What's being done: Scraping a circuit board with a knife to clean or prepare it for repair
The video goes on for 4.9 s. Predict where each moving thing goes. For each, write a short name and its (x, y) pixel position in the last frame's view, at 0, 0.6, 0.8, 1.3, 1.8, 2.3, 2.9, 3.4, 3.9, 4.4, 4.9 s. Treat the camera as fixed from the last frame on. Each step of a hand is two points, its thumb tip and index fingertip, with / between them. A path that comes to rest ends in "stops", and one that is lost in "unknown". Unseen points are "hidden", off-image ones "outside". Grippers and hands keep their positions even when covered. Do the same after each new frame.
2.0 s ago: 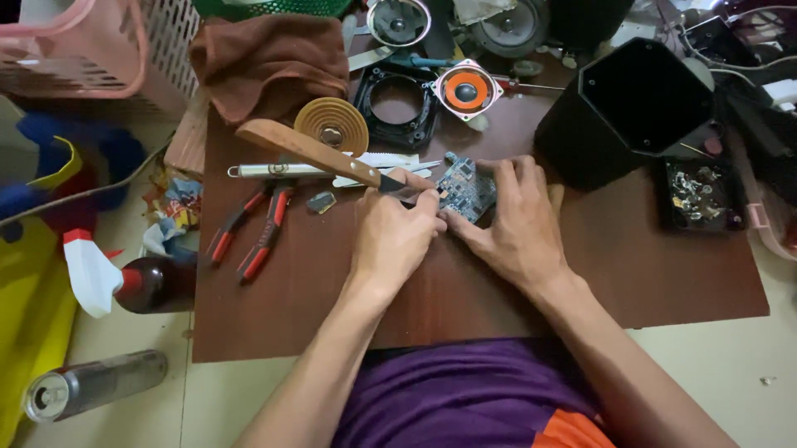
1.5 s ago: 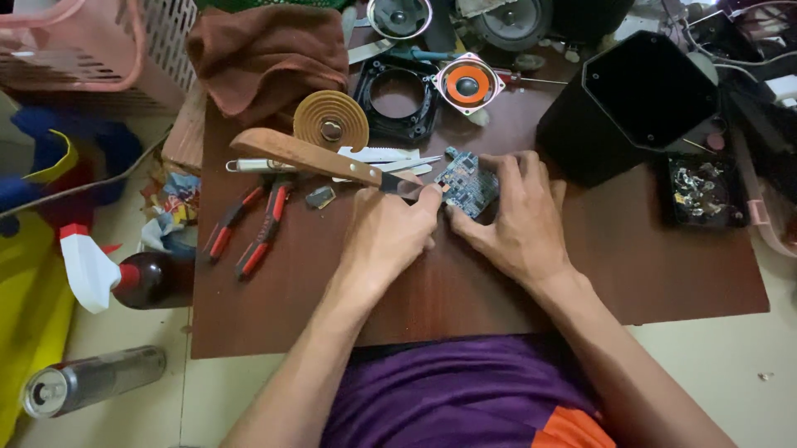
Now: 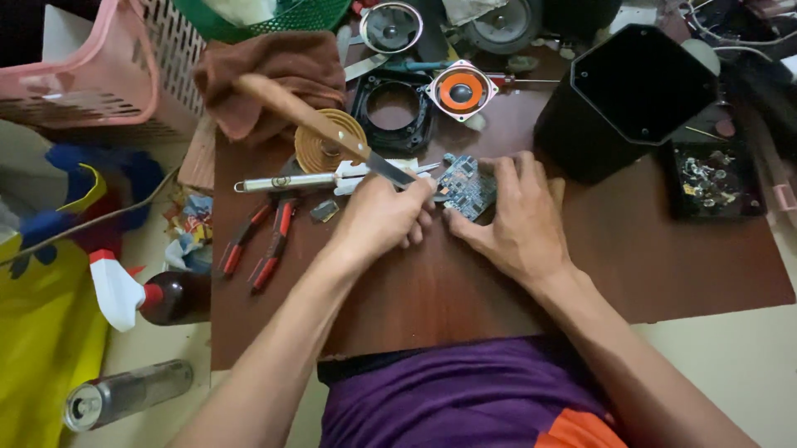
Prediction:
wooden-handled knife: (339, 137) (330, 144) (331, 159) (333, 143) (325, 169) (341, 228) (338, 221) (361, 209) (394, 240) (414, 267) (406, 240)
small blue circuit board: (464, 187) (463, 187) (465, 186) (461, 189) (458, 188) (449, 192) (452, 199) (461, 196) stops
left hand: (432, 188)/(435, 213) (432, 192)/(432, 214) (433, 190)/(434, 218) (431, 192)/(427, 215) (432, 182)/(427, 238) (408, 177)/(423, 178) (410, 201)/(421, 166) (441, 197)/(433, 186) (444, 200)/(441, 201) (447, 211)/(441, 203) (451, 202)/(446, 198)
right hand: (444, 216)/(484, 169) (447, 220)/(477, 166) (447, 218)/(479, 165) (448, 227)/(470, 169) (436, 220)/(478, 162) (439, 228)/(459, 165) (429, 227)/(471, 183) (436, 217)/(477, 178) (438, 221)/(476, 180) (442, 223)/(479, 179) (443, 225)/(479, 182)

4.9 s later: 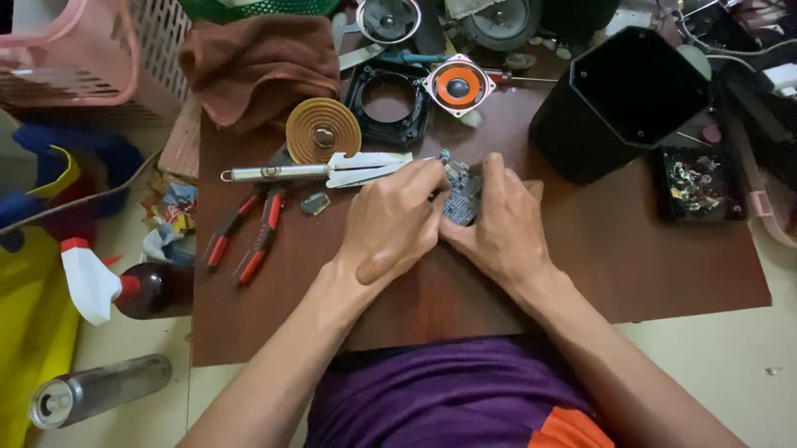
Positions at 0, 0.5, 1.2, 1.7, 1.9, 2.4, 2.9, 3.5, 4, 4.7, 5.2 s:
wooden-handled knife: (401, 234) (397, 242) (387, 224) (393, 243) (386, 255) (390, 247) (401, 254) (418, 260) (411, 276) (414, 263) (398, 262)
left hand: (448, 197)/(443, 193) (440, 195)/(438, 189) (441, 193)/(438, 185) (441, 193)/(436, 188) (445, 198)/(441, 193) (435, 191)/(435, 185) (438, 192)/(439, 186) (434, 198)/(438, 183) (429, 205)/(436, 196) (434, 198)/(439, 186) (441, 195)/(438, 188)

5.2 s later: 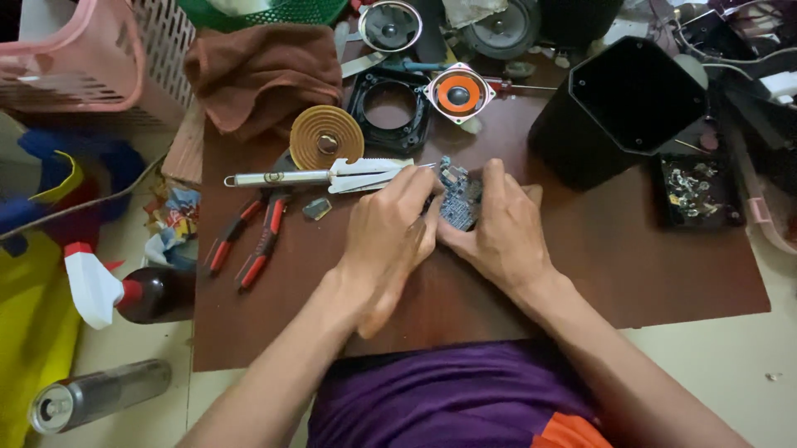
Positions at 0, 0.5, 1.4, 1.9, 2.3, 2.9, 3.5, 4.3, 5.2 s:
wooden-handled knife: (398, 268) (418, 277) (410, 285) (399, 277) (394, 281) (404, 276) (389, 281) (394, 278) (387, 270)

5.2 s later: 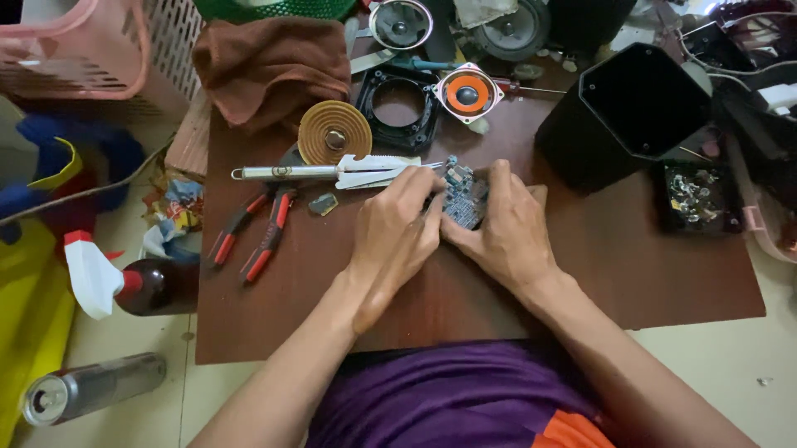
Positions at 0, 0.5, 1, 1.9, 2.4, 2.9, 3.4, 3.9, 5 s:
wooden-handled knife: (395, 266) (383, 265) (384, 268) (401, 282) (376, 250) (355, 218) (385, 267) (431, 297) (409, 287)
left hand: (442, 197)/(442, 193) (444, 202)/(444, 198) (444, 201)/(445, 198) (447, 203)/(443, 197) (441, 195)/(438, 191) (436, 188)/(434, 187) (439, 194)/(440, 197) (438, 209)/(444, 211) (451, 212)/(441, 206)
right hand: (435, 221)/(480, 180) (437, 220)/(482, 181) (442, 221)/(479, 178) (440, 219)/(477, 174) (442, 221)/(475, 173) (436, 225)/(467, 170) (436, 216)/(473, 174) stops

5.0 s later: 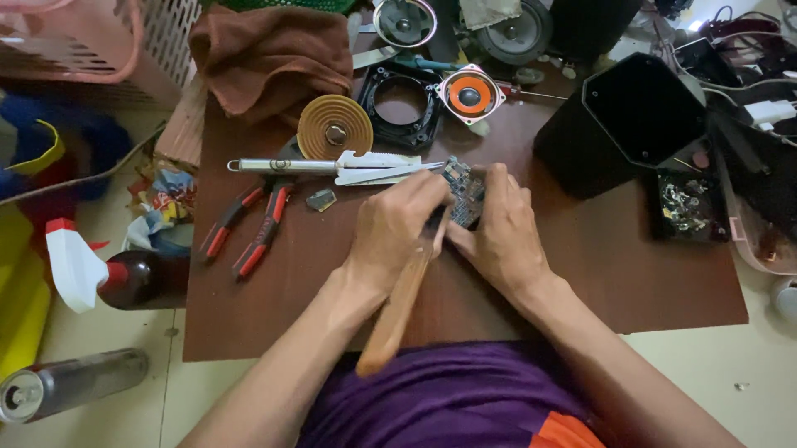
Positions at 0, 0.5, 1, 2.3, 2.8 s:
left hand: (451, 212)/(443, 206) (449, 206)/(446, 201) (448, 195)/(443, 197) (441, 202)/(440, 195) (445, 205)/(442, 199)

